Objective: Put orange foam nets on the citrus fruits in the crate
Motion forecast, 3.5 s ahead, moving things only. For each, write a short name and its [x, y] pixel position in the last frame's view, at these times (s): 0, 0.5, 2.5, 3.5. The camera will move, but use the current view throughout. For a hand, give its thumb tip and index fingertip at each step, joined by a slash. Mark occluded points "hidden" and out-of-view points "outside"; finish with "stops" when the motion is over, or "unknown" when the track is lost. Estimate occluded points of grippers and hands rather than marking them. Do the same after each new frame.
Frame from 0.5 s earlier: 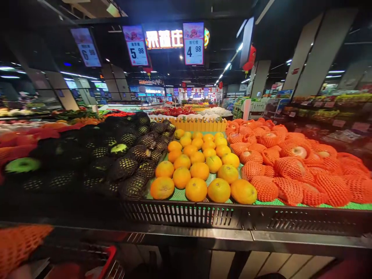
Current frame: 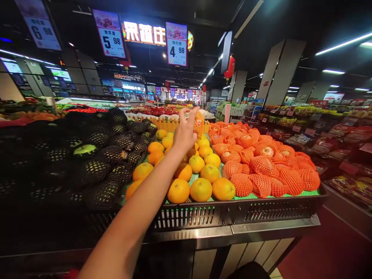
orange foam net: [198, 124] [195, 147] [213, 141] [219, 140]
yellow-orange citrus fruit: [196, 164] [196, 164] [197, 164] [209, 153]
left hand: [192, 133]/[198, 115] [187, 140]/[191, 135] [193, 173]/[194, 161] [212, 161]/[209, 143]

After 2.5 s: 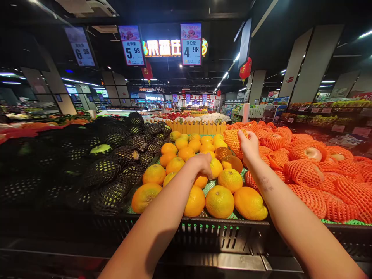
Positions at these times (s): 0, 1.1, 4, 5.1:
orange foam net: [233, 140] [241, 139] hidden [215, 146]
yellow-orange citrus fruit: [214, 168] [229, 154] hidden [216, 146]
left hand: [208, 179]/[210, 164] [233, 165]/[229, 143] unknown
right hand: [236, 131]/[242, 136] [247, 128]/[247, 128] unknown

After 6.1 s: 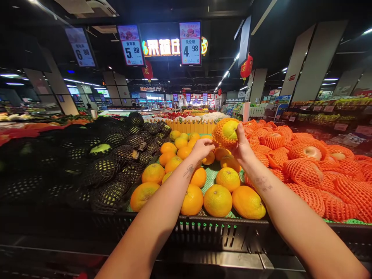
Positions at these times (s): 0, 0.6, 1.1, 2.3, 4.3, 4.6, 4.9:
orange foam net: [223, 134] [217, 140] [215, 163] [211, 167] stops
yellow-orange citrus fruit: [227, 133] [214, 139] [216, 160] [211, 165] stops
orange foam net: hidden hidden hidden hidden [221, 144] [219, 145] [217, 134]
left hand: [218, 147]/[216, 142] [220, 141]/[206, 129] [215, 171]/[219, 152] outside/[216, 273] [219, 150]/[223, 146] [213, 147]/[214, 142] [210, 140]/[207, 143]
right hand: [235, 122]/[226, 125] [226, 133]/[225, 137] [226, 143]/[226, 143] [223, 147]/[227, 147] [217, 140]/[218, 140] [216, 141]/[219, 143] [221, 136]/[225, 140]

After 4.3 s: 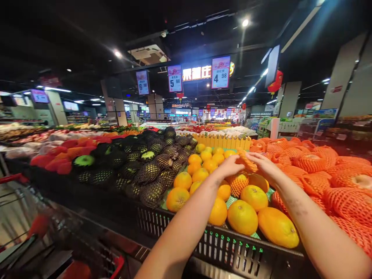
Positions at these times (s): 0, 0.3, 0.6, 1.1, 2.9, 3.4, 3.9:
orange foam net: [247, 161] [244, 162] [243, 151] [242, 162] hidden [275, 160] [260, 159]
yellow-orange citrus fruit: hidden hidden hidden hidden [247, 170] [246, 155] [228, 149]
left hand: [245, 167]/[249, 163] [238, 163]/[239, 158] [235, 156]/[233, 159] unknown
right hand: [243, 157]/[243, 156] [242, 158]/[245, 159] [247, 153]/[251, 157] [242, 158]/[243, 153] unknown

